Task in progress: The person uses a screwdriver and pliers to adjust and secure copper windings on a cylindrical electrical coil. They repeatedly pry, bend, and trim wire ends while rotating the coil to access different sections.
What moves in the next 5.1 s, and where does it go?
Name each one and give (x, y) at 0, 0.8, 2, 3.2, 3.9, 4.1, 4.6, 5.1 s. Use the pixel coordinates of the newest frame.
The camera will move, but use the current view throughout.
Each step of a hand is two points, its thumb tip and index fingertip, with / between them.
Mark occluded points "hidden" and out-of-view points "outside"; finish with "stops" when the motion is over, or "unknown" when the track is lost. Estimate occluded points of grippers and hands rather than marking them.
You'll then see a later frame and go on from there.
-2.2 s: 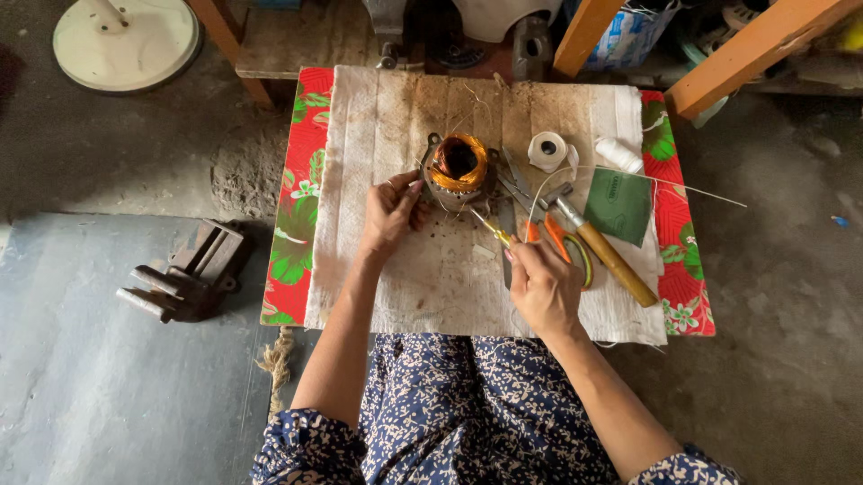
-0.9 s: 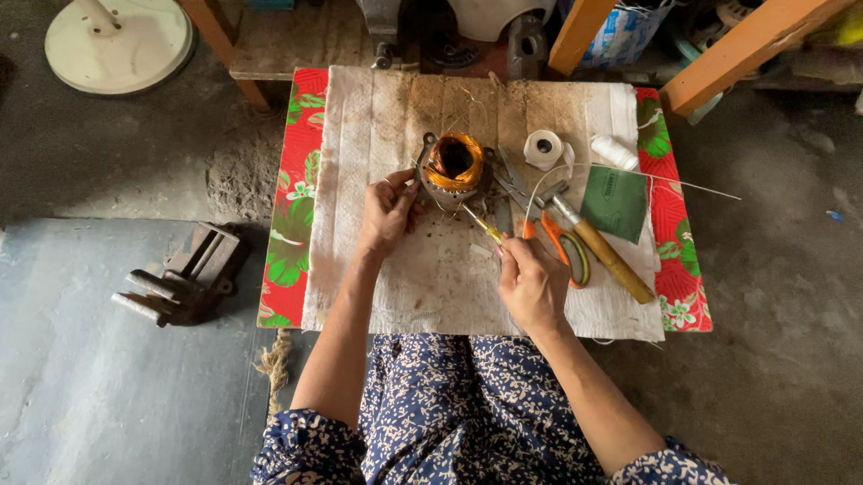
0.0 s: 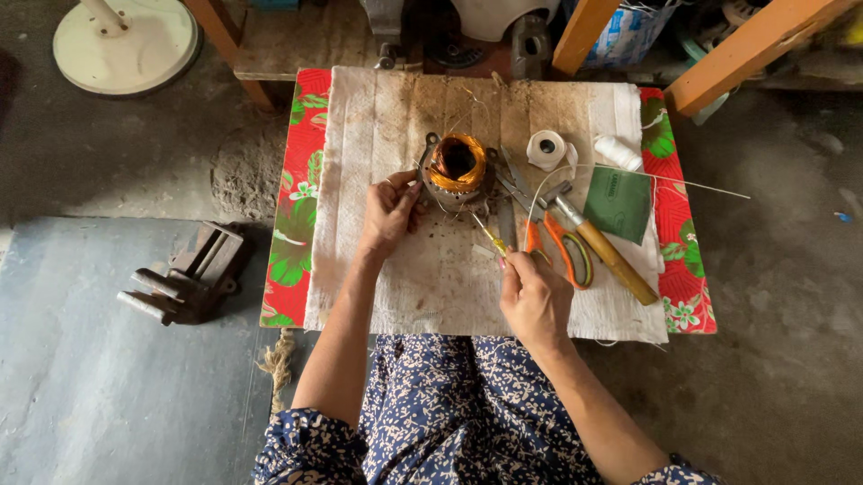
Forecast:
motor stator with copper windings: (456, 168) (455, 170) (456, 170) (452, 169) (464, 173) (471, 148) (476, 169) (462, 166)
yellow-handled screwdriver: (502, 248) (510, 241) (512, 246) (517, 261) (510, 286) stops
left hand: (417, 185)/(420, 174) (417, 185)/(423, 177) (418, 182)/(423, 174) (412, 183)/(423, 170) (420, 181)/(425, 152) (401, 179)/(439, 140) (408, 187)/(464, 163) (416, 186)/(424, 170)
right hand: (505, 258)/(508, 251) (516, 254)/(518, 248) (520, 257)/(523, 250) (531, 255)/(532, 266) (513, 157)/(487, 142) (522, 138)/(514, 129) (535, 164)/(519, 150) (497, 130)/(489, 122)

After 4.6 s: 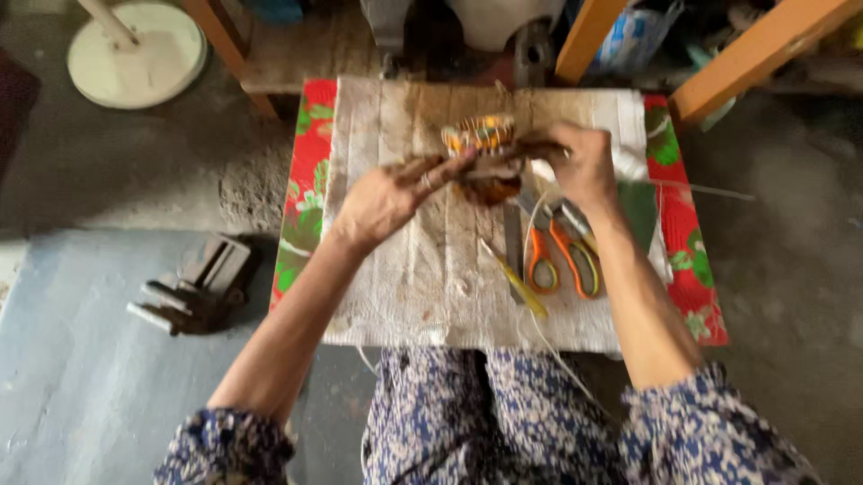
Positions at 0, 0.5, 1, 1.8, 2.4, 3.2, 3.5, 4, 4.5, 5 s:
motor stator with copper windings: (484, 158) (469, 158) (456, 161) stops
yellow-handled screwdriver: (515, 282) (515, 282) (516, 257) (526, 213) (530, 193) (536, 208) (510, 202) (497, 200) (502, 199) (489, 195)
left hand: (417, 176)/(473, 151) (424, 177)/(430, 162) (421, 180)/(433, 176) (419, 180)/(424, 176) stops
right hand: (542, 154)/(527, 140) (503, 122)/(495, 115) (503, 267)/(518, 252) (521, 224)/(528, 213) (527, 206)/(530, 195) (529, 219)/(530, 210) (507, 211)/(511, 200) (490, 206)/(492, 194) (499, 207)/(500, 199) (489, 204)/(488, 196)

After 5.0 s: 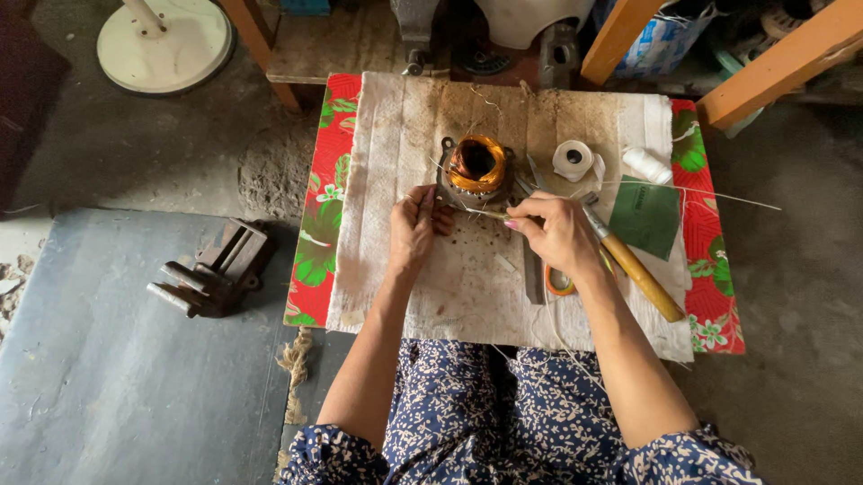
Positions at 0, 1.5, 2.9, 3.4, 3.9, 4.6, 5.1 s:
yellow-handled screwdriver: (512, 218) (532, 228) (518, 225) (529, 260) (536, 262) (494, 215) (523, 312)
left hand: (431, 190)/(444, 190) (434, 190)/(448, 189) (438, 192)/(446, 191) (438, 192)/(447, 191) (419, 186)/(428, 176) (432, 190)/(442, 194) (438, 191)/(445, 198)
right hand: (511, 220)/(510, 212) (530, 237)/(533, 220) (515, 229)/(516, 217) (529, 267)/(525, 254) (529, 260)/(527, 256) (491, 212)/(491, 211) (527, 261)/(537, 258)

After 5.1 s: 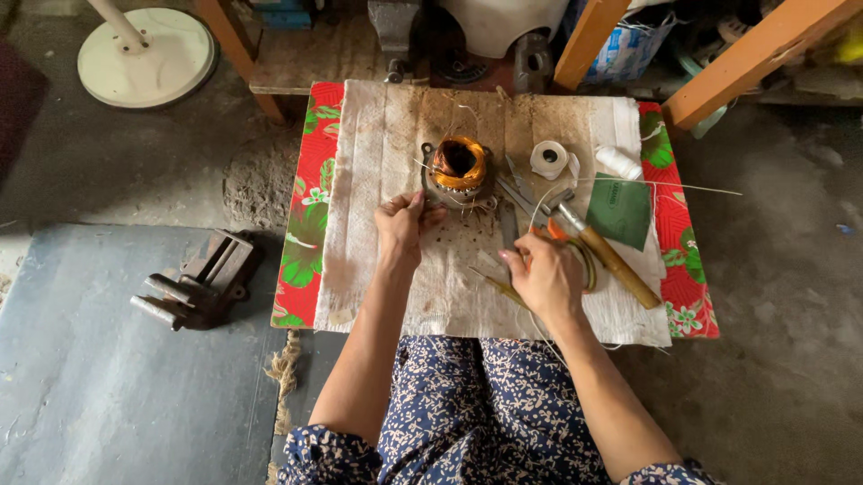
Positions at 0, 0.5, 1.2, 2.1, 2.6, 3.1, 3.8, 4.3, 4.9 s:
flat metal blade: (510, 236) (511, 251) (549, 217) (432, 187) (431, 208) (432, 207) (431, 209) (417, 208) (414, 191)
left hand: (419, 190)/(427, 196) (415, 190)/(427, 201) (415, 197)/(423, 191) (420, 206)/(425, 192) (436, 225)/(425, 192) stops
right hand: (507, 254)/(516, 250) (503, 257)/(524, 231) (537, 248)/(546, 245) (456, 206)/(460, 204) (469, 220)/(464, 216) (468, 221)/(470, 218) (480, 227)/(475, 226) (473, 224)/(473, 223) (461, 205)/(471, 205)

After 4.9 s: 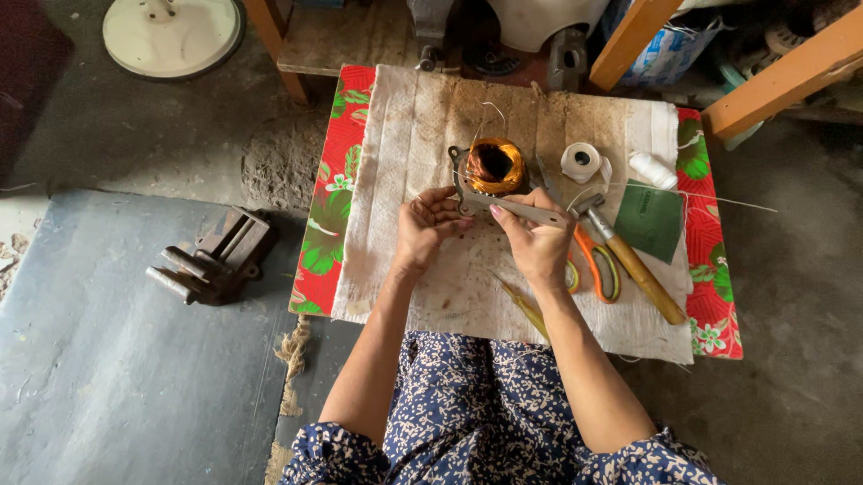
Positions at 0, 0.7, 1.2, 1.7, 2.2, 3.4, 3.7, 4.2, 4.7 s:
flat metal blade: (514, 210) (510, 217) (515, 212) (513, 210) (508, 204) (510, 206) (511, 205) (522, 231) (607, 239)
left hand: (465, 223)/(458, 189) (466, 223)/(458, 190) (464, 222)/(458, 191) (464, 222)/(457, 189) (463, 221)/(457, 191) (463, 222)/(457, 191) (463, 223)/(458, 189) (448, 196)/(452, 189) (457, 200)/(447, 191)
right hand: (496, 207)/(506, 207) (491, 210)/(501, 211) (494, 215)/(502, 214) (493, 211)/(501, 211) (488, 207)/(497, 208) (493, 209)/(502, 209) (492, 209)/(502, 206) (513, 230)/(519, 232) (597, 233)/(610, 225)

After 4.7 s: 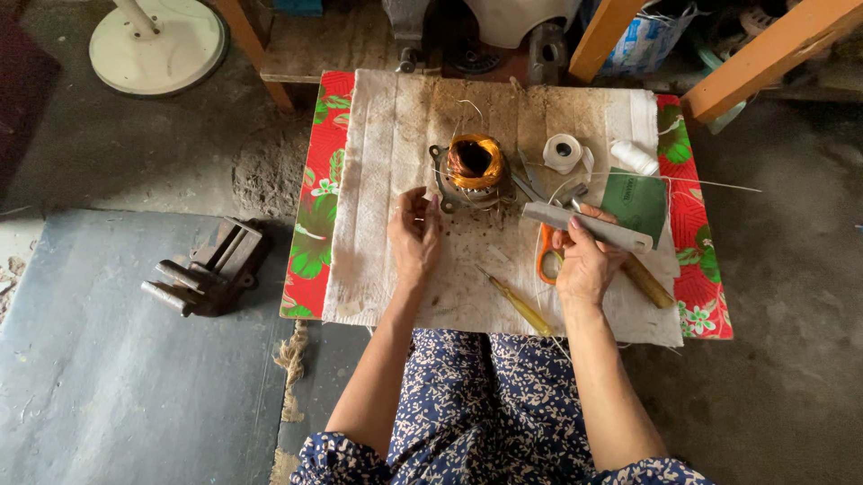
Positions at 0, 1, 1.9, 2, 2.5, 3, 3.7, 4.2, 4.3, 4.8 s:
flat metal blade: (587, 226) (575, 232) (573, 233) (572, 231) (564, 226) (544, 221) (535, 225) (536, 220) (515, 215) (504, 215)
left hand: (437, 198)/(427, 189) (500, 212)/(490, 200) (490, 175)/(482, 163) (489, 164)/(477, 156) (476, 162)/(457, 151) (442, 198)/(438, 203) stops
right hand: (576, 220)/(588, 212) (562, 226)/(567, 222) (558, 226)/(562, 222) (557, 227)/(561, 223) (553, 224)/(555, 212) (523, 230)/(527, 219) (515, 222)/(520, 215) (519, 216)/(523, 213) (506, 218)/(511, 216) (489, 216)/(495, 214)

